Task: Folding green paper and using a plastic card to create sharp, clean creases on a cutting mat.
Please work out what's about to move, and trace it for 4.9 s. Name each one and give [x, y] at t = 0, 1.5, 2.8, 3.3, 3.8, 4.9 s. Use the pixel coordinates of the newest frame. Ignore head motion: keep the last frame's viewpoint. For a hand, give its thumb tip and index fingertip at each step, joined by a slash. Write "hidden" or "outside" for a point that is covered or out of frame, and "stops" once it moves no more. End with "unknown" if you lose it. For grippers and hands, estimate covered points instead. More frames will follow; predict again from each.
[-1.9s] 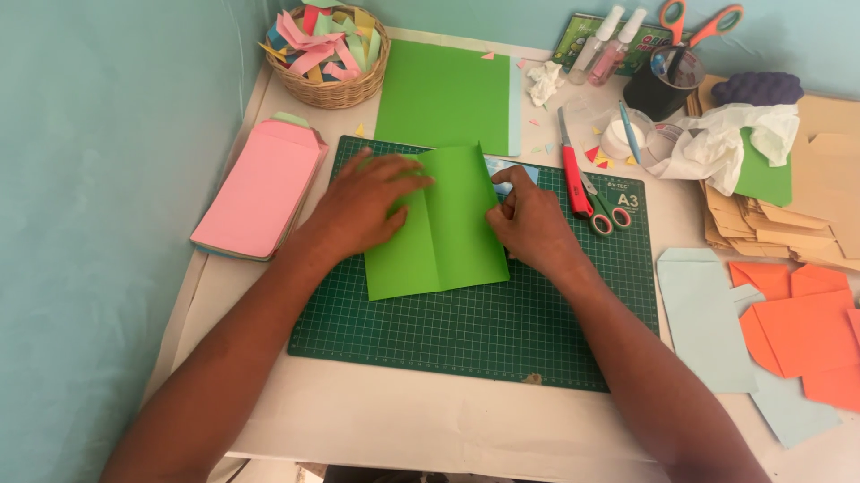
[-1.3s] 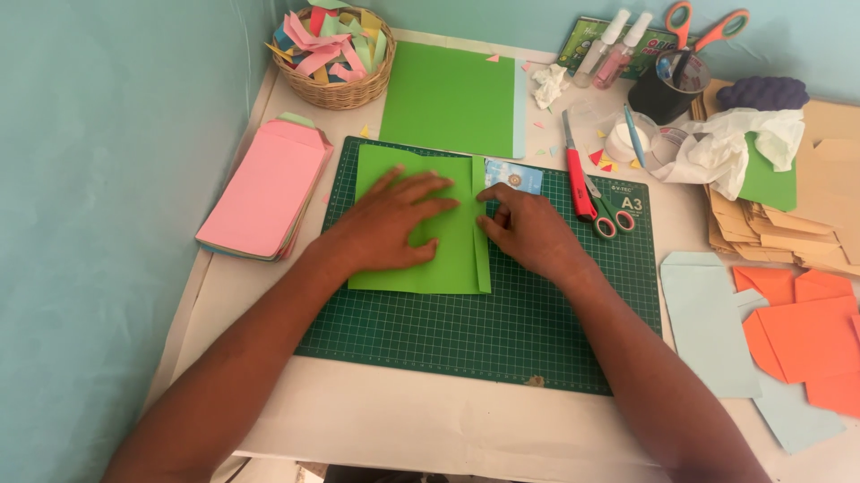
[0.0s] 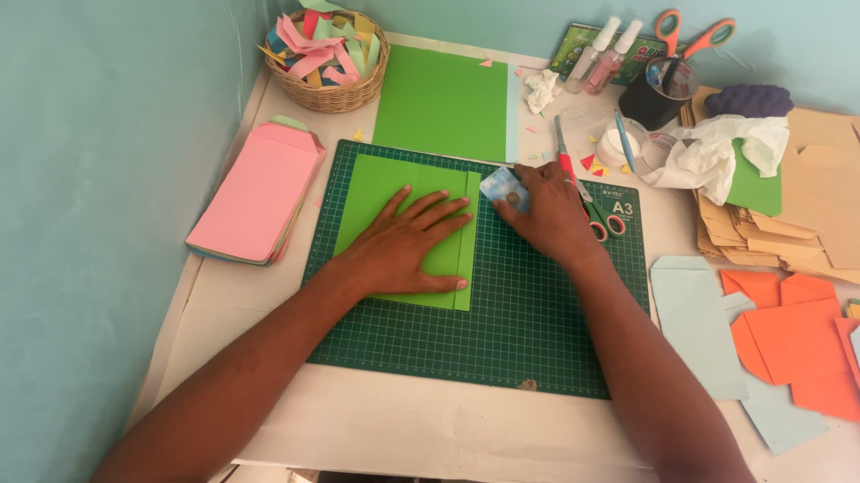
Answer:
blue plastic card: [511, 195] [499, 164] [493, 289] [494, 287] [501, 289] [498, 295]
left hand: [466, 290]/[469, 222] [465, 304]/[466, 214] [465, 315]/[467, 214] stops
right hand: [501, 201]/[517, 170] [493, 167]/[506, 152] [486, 299]/[488, 287] [489, 298]/[480, 284] [486, 302]/[478, 290] [478, 310]/[487, 296]

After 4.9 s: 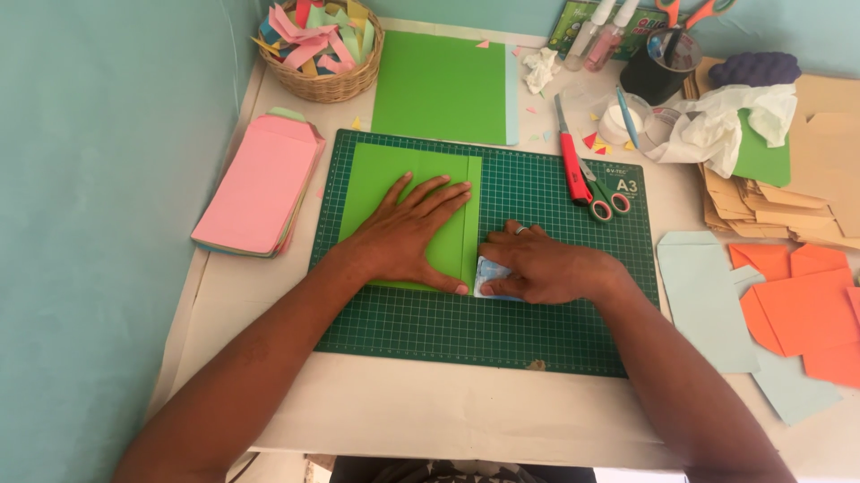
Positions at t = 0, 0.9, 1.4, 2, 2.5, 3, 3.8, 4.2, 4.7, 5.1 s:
blue plastic card: [503, 278] [500, 270] [504, 251] [509, 229] [507, 237] [506, 210] [502, 182] [500, 171] [512, 213] [509, 220]
right hand: [483, 293]/[492, 279] [479, 280]/[494, 268] [481, 250]/[499, 239] [491, 222]/[509, 227] [487, 235]/[502, 225] [485, 203]/[502, 197] [487, 169]/[507, 171] [487, 158]/[506, 158] [490, 210]/[505, 209] [484, 222]/[501, 216]

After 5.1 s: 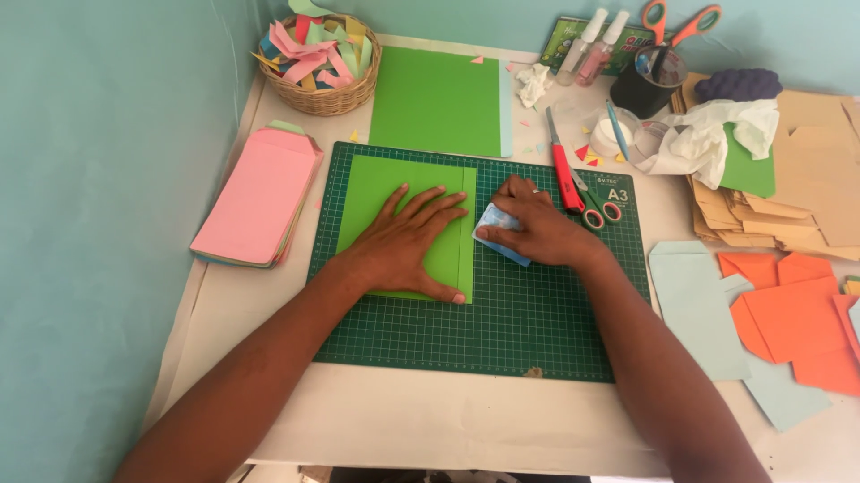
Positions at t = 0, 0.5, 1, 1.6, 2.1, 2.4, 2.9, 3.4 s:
blue plastic card: [505, 232] [501, 193] [509, 149] [506, 158] stops
thin blue glue applicator: [617, 131] [617, 131] [617, 131] [617, 131] [613, 122] [612, 117] [655, 97] [655, 123]
right hand: [481, 234]/[497, 228] [481, 185]/[496, 176] [512, 150]/[512, 138] [508, 153]/[521, 139] [612, 120]/[622, 109] [611, 135]/[616, 127] [641, 127]/[655, 86] [650, 116]/[646, 120]

